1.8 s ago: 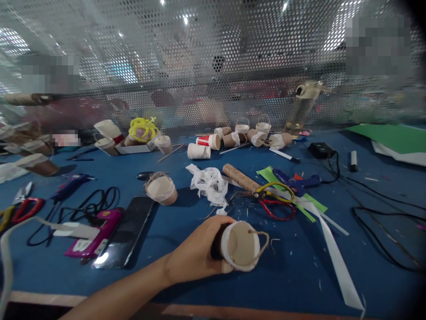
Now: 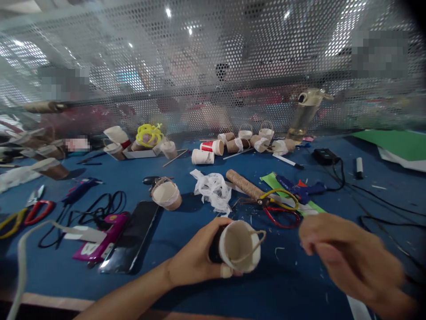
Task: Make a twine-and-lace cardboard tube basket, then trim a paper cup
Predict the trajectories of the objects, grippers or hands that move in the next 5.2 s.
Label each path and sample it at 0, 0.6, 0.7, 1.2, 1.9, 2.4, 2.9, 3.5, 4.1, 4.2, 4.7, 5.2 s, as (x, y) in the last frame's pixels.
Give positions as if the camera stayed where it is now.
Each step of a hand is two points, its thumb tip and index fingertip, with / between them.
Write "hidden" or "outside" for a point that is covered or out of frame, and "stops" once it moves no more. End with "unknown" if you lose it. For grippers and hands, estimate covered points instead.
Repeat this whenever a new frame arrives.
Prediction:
twine-wrapped cup basket with white lace trim and twine handle: (236, 245) (240, 249) (242, 248) (242, 246) (244, 248) (243, 251) (244, 253) (241, 246) (240, 247) (242, 247) (241, 241) (235, 230)
left hand: (238, 279)/(235, 225) (242, 283)/(239, 227) (244, 281)/(241, 227) (242, 272)/(242, 225) (243, 276)/(243, 227) (243, 278)/(243, 229) (243, 278)/(244, 230) (241, 273)/(241, 225) (241, 272)/(241, 227) (241, 274)/(241, 227) (241, 272)/(236, 221) (239, 256)/(230, 213)
right hand: (302, 240)/(296, 236) (263, 244)/(259, 233) (264, 242)/(260, 234) (265, 238)/(262, 238) (263, 238)/(264, 236) (265, 239)/(267, 241) (265, 241)/(269, 242) (264, 233)/(262, 237) (265, 235)/(263, 236) (264, 235)/(262, 236) (261, 230)/(260, 229) (259, 256)/(255, 248)

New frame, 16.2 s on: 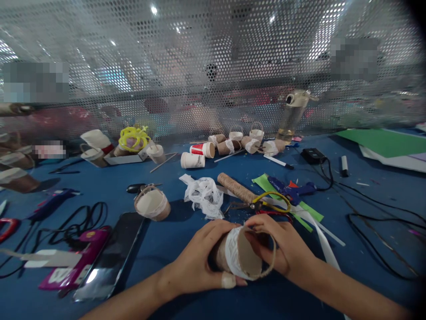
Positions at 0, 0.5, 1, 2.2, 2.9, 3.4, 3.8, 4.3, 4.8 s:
right hand: (249, 238)/(247, 231) (255, 237)/(256, 239) (254, 233)/(262, 238) (253, 237)/(254, 241) (253, 241)/(248, 238) (252, 239)/(247, 237) (255, 239)/(248, 239) (251, 244)/(246, 235) (251, 236)/(250, 238)

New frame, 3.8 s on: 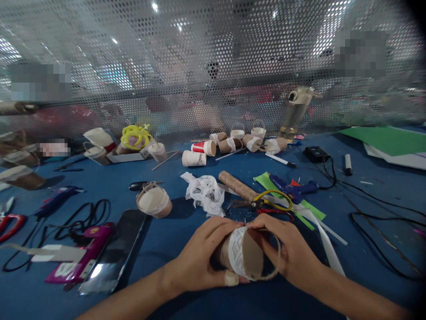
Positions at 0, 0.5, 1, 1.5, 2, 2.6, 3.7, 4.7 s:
twine-wrapped cup basket with white lace trim and twine handle: (242, 252) (240, 251) (241, 251) (231, 234) (228, 239) (223, 231) (224, 229) (238, 254)
left hand: (246, 289)/(243, 226) (246, 291)/(242, 226) (245, 291)/(242, 226) (237, 263)/(226, 213) (233, 262)/(220, 214) (231, 254)/(215, 209) (226, 239)/(221, 207) (224, 249)/(235, 237)
right hand: (255, 236)/(249, 236) (251, 242)/(247, 232) (252, 233)/(251, 236) (262, 220)/(257, 219) (268, 228)/(272, 256) (252, 231)/(248, 243) (255, 235)/(264, 266) (244, 242)/(256, 257)

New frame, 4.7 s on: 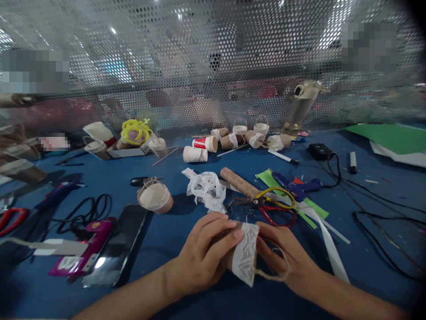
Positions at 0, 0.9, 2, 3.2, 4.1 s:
twine-wrapped cup basket with white lace trim and twine handle: (240, 252) (240, 247) (243, 257) stops
left hand: (225, 246)/(238, 235) (227, 244)/(238, 231) (236, 256)/(242, 232) (237, 258)/(242, 231) (238, 261)/(244, 235)
right hand: (247, 240)/(258, 255) (247, 240)/(258, 255) (251, 238)/(264, 255) (249, 239)/(260, 256) (251, 250)/(262, 262)

